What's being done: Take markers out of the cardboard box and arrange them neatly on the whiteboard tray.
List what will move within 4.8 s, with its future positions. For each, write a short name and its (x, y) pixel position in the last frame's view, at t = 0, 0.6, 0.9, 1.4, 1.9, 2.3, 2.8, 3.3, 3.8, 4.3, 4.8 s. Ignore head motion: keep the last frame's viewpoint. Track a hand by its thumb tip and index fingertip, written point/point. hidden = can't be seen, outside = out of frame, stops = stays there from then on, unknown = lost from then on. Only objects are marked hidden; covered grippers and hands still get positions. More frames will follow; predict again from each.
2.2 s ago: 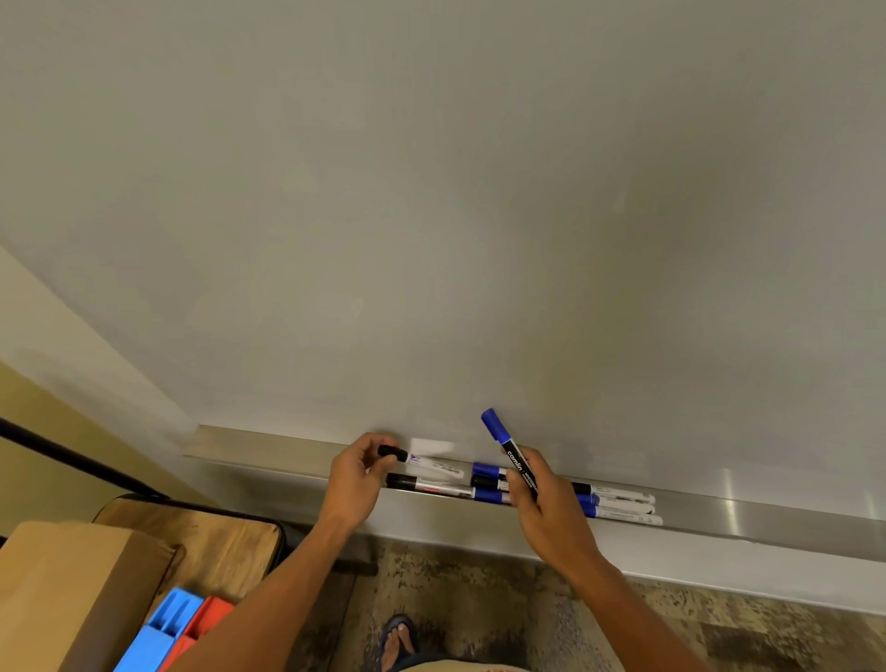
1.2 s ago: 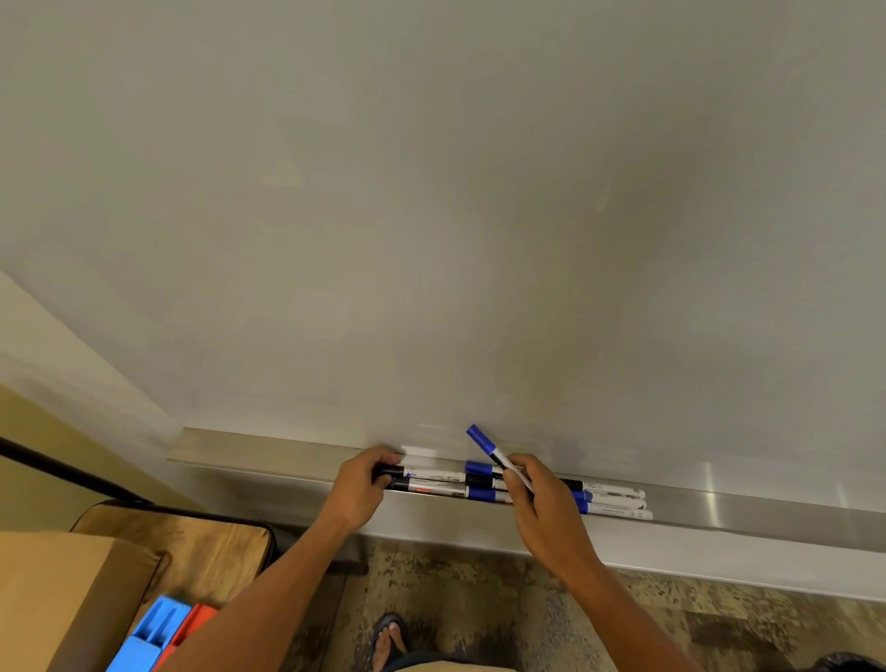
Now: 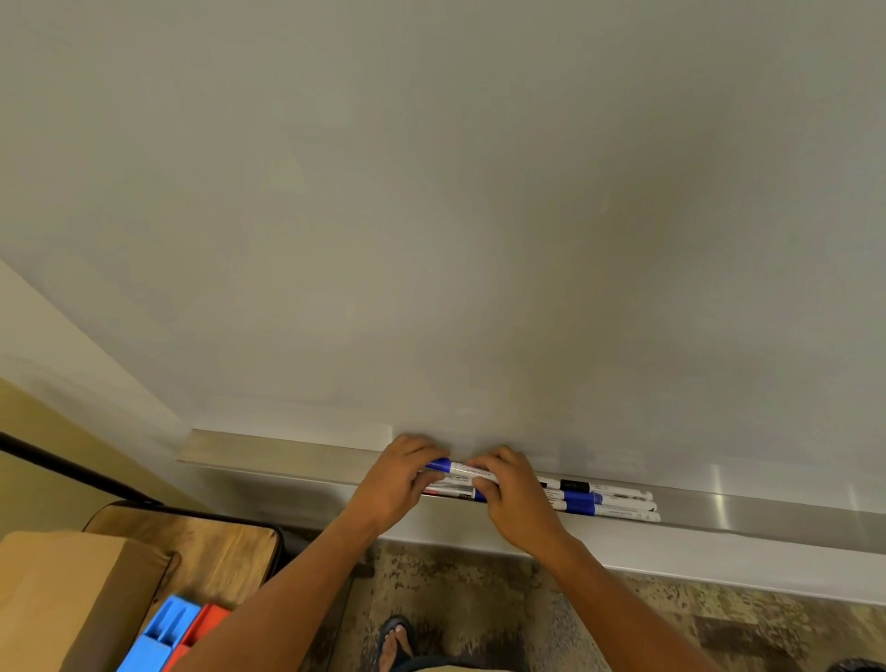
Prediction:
blue-capped white marker: (464, 470) (431, 462) stops
left hand: (438, 467)/(443, 451) (400, 465)/(406, 450) (398, 466)/(405, 449) (404, 474)/(415, 459) (415, 480)/(425, 461) (419, 482)/(430, 462) (424, 488)/(434, 466) (421, 478)/(427, 459) (392, 469)/(393, 457) (395, 471)/(394, 455) (420, 484)/(405, 457)
right hand: (477, 476)/(467, 460) (497, 491)/(496, 464) (497, 497)/(500, 463) (497, 498)/(500, 465) (496, 501)/(500, 467) (497, 500)/(501, 469) (494, 500)/(500, 469) (503, 498)/(505, 472) (601, 503)/(629, 491) (601, 503)/(639, 494) (557, 513)/(582, 492)

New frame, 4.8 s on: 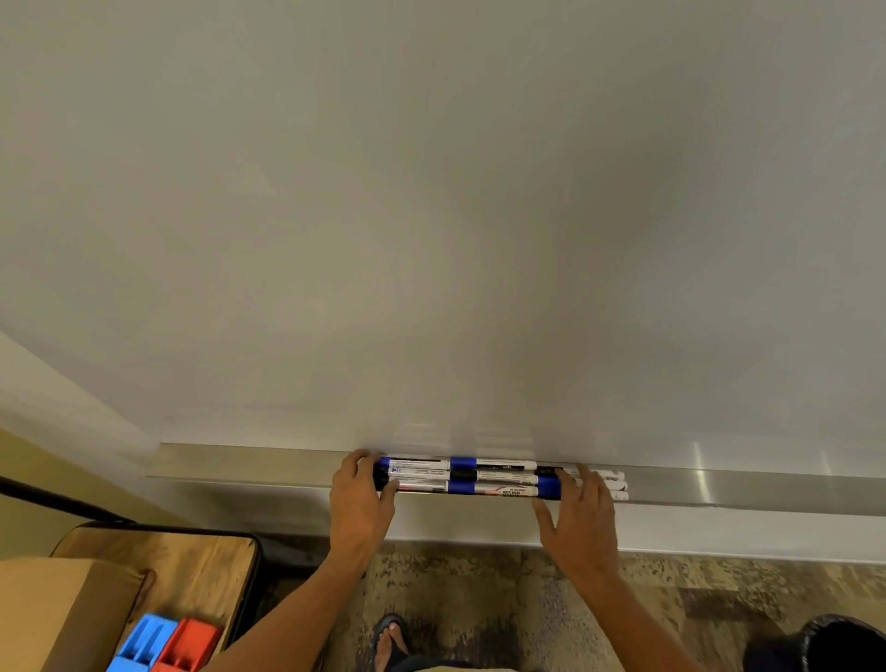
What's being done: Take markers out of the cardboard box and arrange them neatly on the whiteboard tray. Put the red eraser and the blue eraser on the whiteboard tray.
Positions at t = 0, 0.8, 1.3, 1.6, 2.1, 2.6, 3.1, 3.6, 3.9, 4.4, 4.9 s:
red eraser: (186, 648) (186, 648) (186, 648) (186, 648) (186, 648) (186, 648) (186, 648) (186, 648) (186, 648) outside outside
left hand: (397, 482)/(380, 456) (459, 522)/(414, 470) (458, 524)/(418, 474) (447, 515)/(412, 466) (413, 499)/(370, 453) (345, 569)/(284, 525) (203, 650)/(125, 627) outside outside outside outside
right hand: (533, 499)/(557, 476) (480, 538)/(505, 500) (471, 531)/(490, 482) (450, 514)/(471, 470) (428, 515)/(439, 462) (377, 564)/(379, 496) (258, 618)/(255, 543) (161, 629)/(162, 563) (156, 639)/(164, 577) (166, 661)/(190, 634) outside

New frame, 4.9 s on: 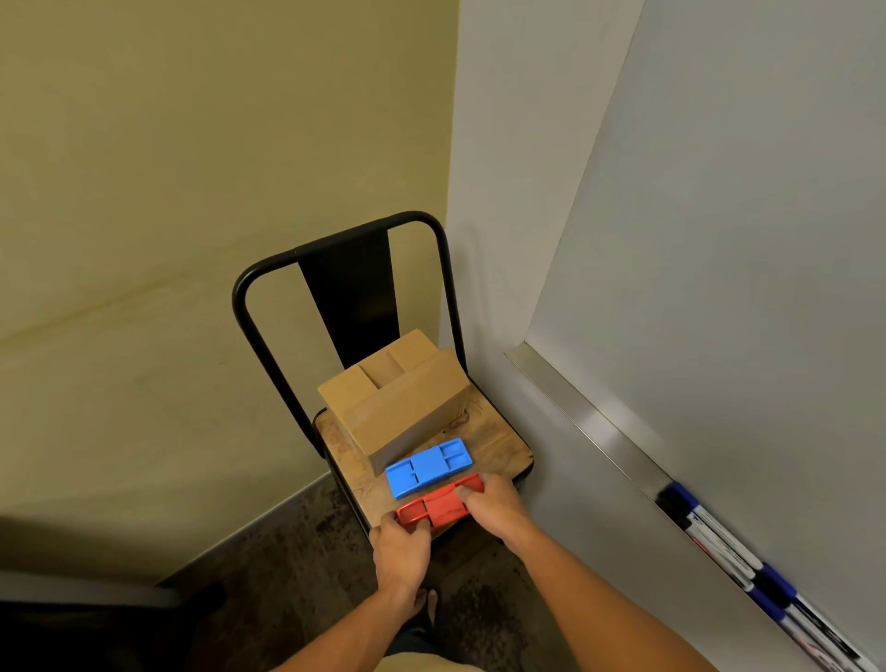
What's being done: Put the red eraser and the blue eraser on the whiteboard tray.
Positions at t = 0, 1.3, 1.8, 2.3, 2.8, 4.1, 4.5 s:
red eraser: (442, 504) (606, 427) (618, 436) (628, 446) (654, 470) (692, 511) (692, 511)
left hand: (425, 518)/(406, 513) (588, 418)/(586, 412) (595, 423)/(593, 424) (606, 432)/(611, 434) (630, 454)/(635, 454) (554, 434)/(548, 420) (471, 447)/(466, 437)
right hand: (454, 490)/(455, 491) (606, 445)/(625, 429) (608, 441)/(624, 445) (607, 444)/(637, 455) (631, 466)/(661, 478) (589, 452)/(605, 428) (495, 446)/(502, 423)

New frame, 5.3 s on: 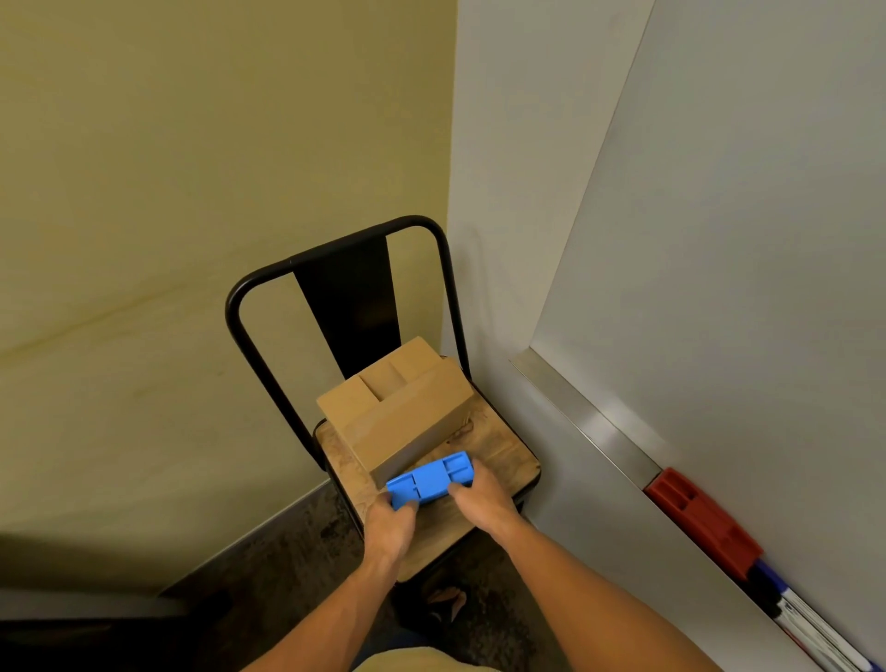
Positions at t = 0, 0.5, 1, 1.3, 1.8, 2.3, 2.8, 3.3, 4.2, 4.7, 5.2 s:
blue eraser: (429, 479) (483, 458) (578, 443) (648, 458) (727, 518) (856, 652) outside outside outside outside outside
left hand: (411, 502)/(392, 493) (462, 482)/(439, 454) (556, 452)/(540, 422) (624, 466)/(602, 424) (693, 513)/(685, 466) (813, 645)/(801, 585) outside outside outside outside outside
right hand: (455, 489)/(453, 469) (502, 474)/(517, 452) (599, 467)/(611, 455) (667, 481)/(680, 474) (754, 556)/(768, 552) outside outside outside outside outside outside

